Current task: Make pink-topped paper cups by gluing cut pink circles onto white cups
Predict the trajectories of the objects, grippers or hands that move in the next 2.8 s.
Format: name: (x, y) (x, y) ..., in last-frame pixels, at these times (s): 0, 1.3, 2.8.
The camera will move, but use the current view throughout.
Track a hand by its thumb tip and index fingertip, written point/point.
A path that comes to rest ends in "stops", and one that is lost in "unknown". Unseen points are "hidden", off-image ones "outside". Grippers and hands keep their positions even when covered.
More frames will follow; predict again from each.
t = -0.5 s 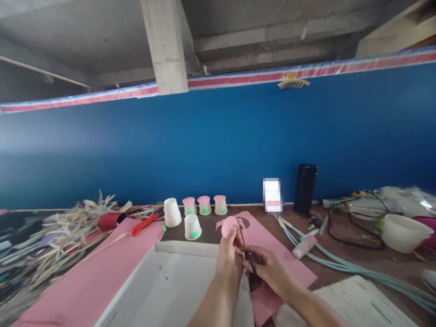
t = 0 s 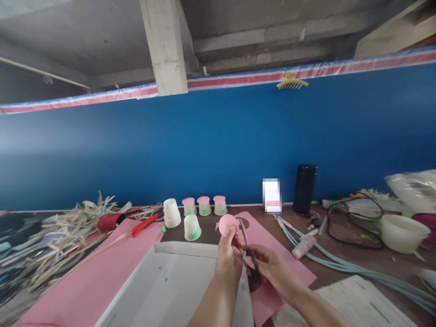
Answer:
pink paper circle: (228, 225) (229, 226) (250, 230)
black scissors: (249, 252) (247, 255) (268, 236)
left hand: (234, 225)/(235, 233) (234, 226)/(236, 238) (257, 236)/(256, 234)
right hand: (245, 256)/(240, 249) (244, 260)/(239, 252) (264, 236)/(262, 226)

